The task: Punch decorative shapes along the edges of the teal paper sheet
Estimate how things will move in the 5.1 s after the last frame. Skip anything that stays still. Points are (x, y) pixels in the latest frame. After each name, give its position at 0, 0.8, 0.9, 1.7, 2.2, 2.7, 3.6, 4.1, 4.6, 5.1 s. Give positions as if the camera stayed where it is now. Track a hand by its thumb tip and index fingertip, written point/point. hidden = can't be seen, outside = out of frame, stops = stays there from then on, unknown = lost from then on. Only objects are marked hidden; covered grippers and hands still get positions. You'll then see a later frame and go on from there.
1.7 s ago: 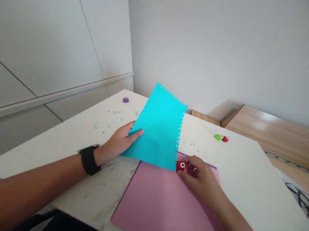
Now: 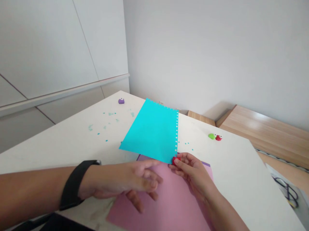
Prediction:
left hand: (156, 187)/(165, 166) (164, 157)/(164, 167) (163, 156)/(163, 168) (168, 161)/(167, 165) (169, 162)/(168, 165) (167, 162)/(166, 165) (166, 160)/(164, 165) (168, 162)/(166, 166) stops
right hand: (177, 160)/(177, 157) (173, 160)/(170, 154) (172, 161)/(169, 155) (172, 172)/(169, 165) (172, 173)/(170, 166) (172, 172)/(169, 165) (173, 166)/(170, 162) (172, 170)/(169, 165) stops

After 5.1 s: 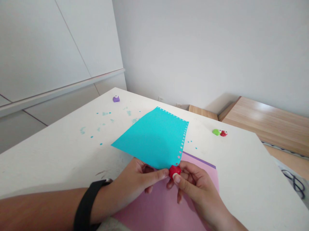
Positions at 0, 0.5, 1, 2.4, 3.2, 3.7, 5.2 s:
teal paper sheet: (156, 138) (158, 139) (158, 136) (159, 135) (163, 135) (165, 136) (168, 137)
left hand: (169, 171)/(167, 174) (168, 172)/(165, 175) (169, 164)/(165, 170) (170, 169)/(168, 171) (169, 168)/(170, 170) (168, 168)/(170, 167) (169, 169)/(171, 167)
right hand: (176, 179)/(171, 174) (173, 175)/(171, 177) (182, 171)/(176, 164) (178, 172)/(174, 168) (175, 184)/(173, 168) (172, 187)/(171, 178) (173, 185)/(171, 164)

